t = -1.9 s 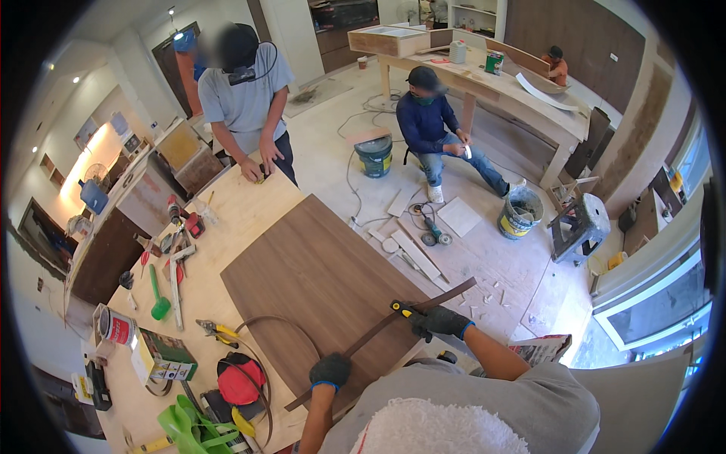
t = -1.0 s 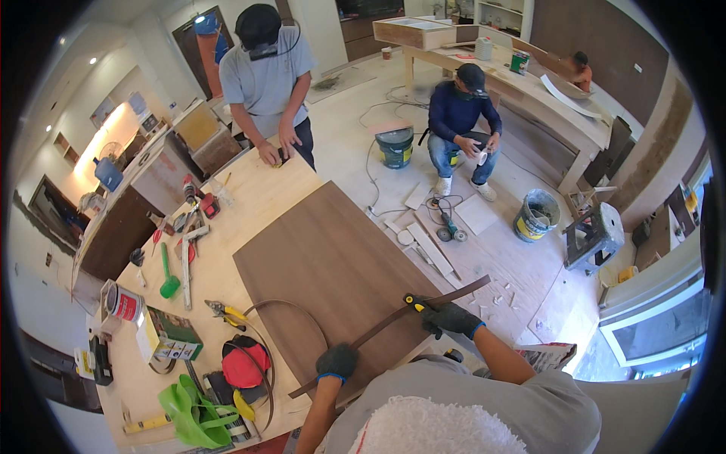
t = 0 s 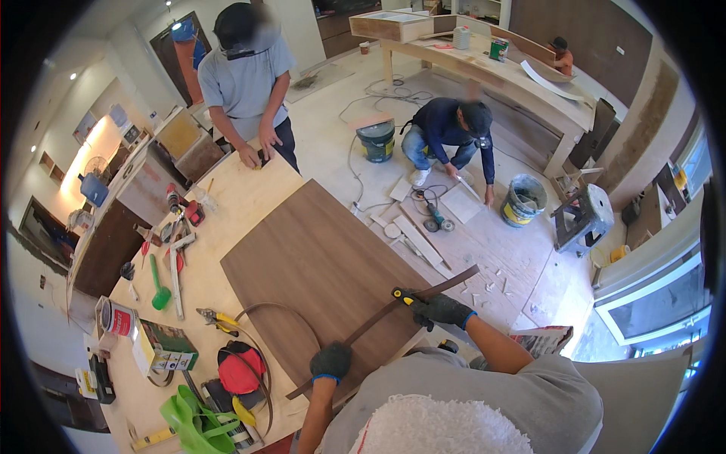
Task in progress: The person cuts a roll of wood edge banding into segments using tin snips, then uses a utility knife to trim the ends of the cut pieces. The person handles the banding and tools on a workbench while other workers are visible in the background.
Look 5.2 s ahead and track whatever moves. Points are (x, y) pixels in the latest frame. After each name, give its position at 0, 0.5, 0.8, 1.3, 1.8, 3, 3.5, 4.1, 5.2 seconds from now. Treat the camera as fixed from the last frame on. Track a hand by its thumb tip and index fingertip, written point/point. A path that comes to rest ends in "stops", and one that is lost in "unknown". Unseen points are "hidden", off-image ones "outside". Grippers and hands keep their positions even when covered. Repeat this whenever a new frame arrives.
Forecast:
long flat blade tool with black and yellow handle: (410, 301) (412, 300) (412, 300) (412, 300) (411, 300) (411, 299) (431, 278) (405, 289) (455, 228)
brown edge banding strip: (380, 316) (378, 317) (377, 317) (378, 317) (378, 317) (377, 316) (395, 298) (413, 277) (407, 297)
left hand: (349, 349)/(340, 350) (349, 348)/(342, 350) (350, 348)/(343, 350) (350, 348)/(343, 350) (350, 348)/(344, 350) (348, 346)/(344, 350) (350, 355)/(350, 361) (386, 312)/(389, 317) (363, 362)/(358, 360)
right hand: (414, 307)/(404, 295) (410, 303)/(410, 307) (412, 302)/(411, 309) (411, 301)/(420, 318) (411, 300)/(418, 316) (411, 300)/(406, 301) (432, 285)/(424, 278) (409, 292)/(397, 282) (452, 235)/(452, 229)

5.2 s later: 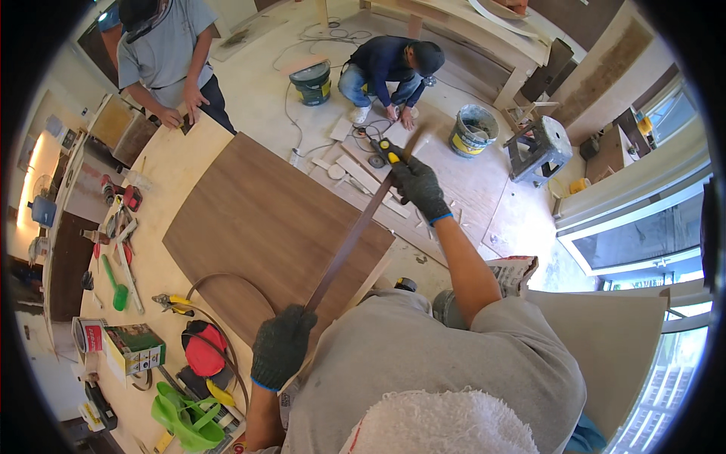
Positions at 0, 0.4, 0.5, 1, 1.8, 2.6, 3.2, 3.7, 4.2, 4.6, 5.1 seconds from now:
long flat blade tool with black and yellow handle: (395, 159) (402, 153) (408, 146) (398, 135) (347, 235) (384, 217) (430, 170) (354, 166) (334, 183) (318, 208) (340, 175)
brown edge banding strip: (349, 241) (345, 250) (343, 248) (319, 261) (229, 257) (269, 258) (288, 210) (336, 179) (324, 196) (340, 194) (327, 233)
left hand: (313, 320)/(308, 318) (279, 364)/(282, 357) (270, 372)/(272, 363) (258, 378)/(261, 377) (274, 274)/(278, 270) (356, 218)/(364, 219) (240, 227)/(244, 220) (282, 240)/(292, 229) (315, 215)/(305, 199) (316, 225)/(313, 223) (319, 270)/(315, 270)
right hand: (392, 167)/(392, 161) (403, 156)/(397, 163) (407, 149)/(401, 157) (400, 137)/(394, 137) (349, 239)/(336, 230) (384, 220)/(375, 214) (433, 174)/(422, 175) (356, 172)/(349, 180) (342, 186)/(336, 201) (325, 202)/(314, 194) (344, 178)/(340, 179)

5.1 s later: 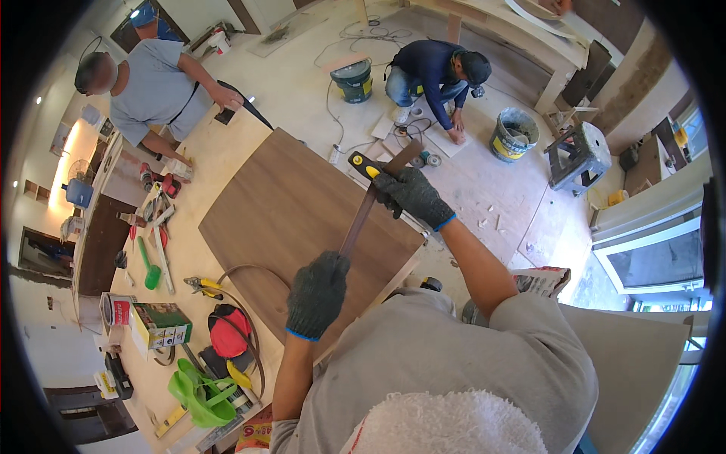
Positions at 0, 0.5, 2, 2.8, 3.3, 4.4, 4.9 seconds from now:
long flat blade tool with black and yellow handle: (373, 173) (466, 128) (383, 260) (379, 258) (377, 258) (356, 250) (363, 217)
brown edge banding strip: (355, 229) (266, 320) (240, 306) stops
brown edge banding strip: (278, 276) (278, 276) (278, 276) (270, 264) (281, 230) (350, 236) (377, 201)
left hand: (344, 265)/(340, 264) (273, 362)/(273, 350) (212, 288)/(207, 292) (313, 301)/(307, 301) (319, 267)/(314, 257) (348, 264)/(351, 269) (356, 255)/(354, 259)
right hand: (376, 176)/(373, 177) (448, 140)/(442, 144) (382, 264)/(376, 256) (381, 263)/(376, 259) (376, 263)/(373, 259) (360, 255)/(355, 260) (363, 224)/(364, 231)

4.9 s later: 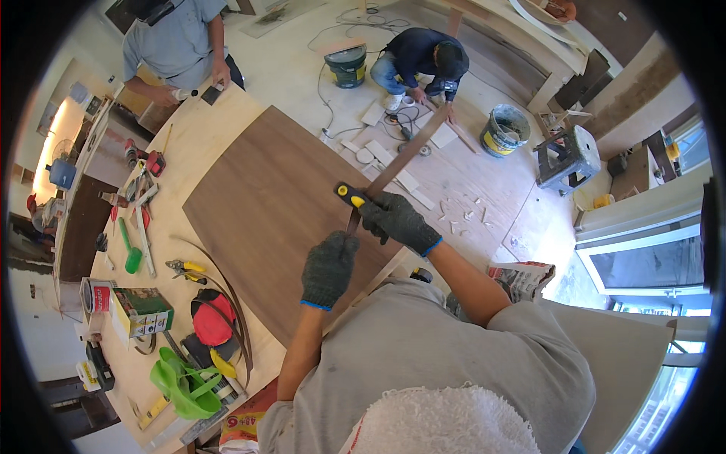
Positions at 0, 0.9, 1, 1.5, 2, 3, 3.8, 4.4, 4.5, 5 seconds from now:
long flat blade tool with black and yellow handle: (358, 201) (411, 180) (400, 193) (361, 208) (395, 166) (476, 129) (379, 252) (400, 183) (402, 178) (432, 163)
brown edge banding strip: (380, 184) (378, 210) (378, 209) (391, 189) (383, 201) (239, 263) (259, 218) (368, 195) (378, 184) (403, 172)
left hand: (351, 240)/(348, 244) (343, 266)/(342, 273) (353, 254)/(352, 262) (359, 238)/(360, 230) (360, 256)/(358, 257) (252, 318)/(257, 319) (278, 202)/(280, 201) (368, 214)/(379, 205) (378, 231)/(382, 219) (363, 231)/(344, 198)
right hand: (359, 208)/(359, 215) (412, 184)/(398, 181) (405, 199)/(385, 184) (366, 205)/(357, 194) (394, 170)/(391, 170) (471, 137)/(466, 129) (383, 251)/(364, 227) (403, 191)/(382, 181) (403, 184)/(385, 179) (452, 157)/(414, 144)

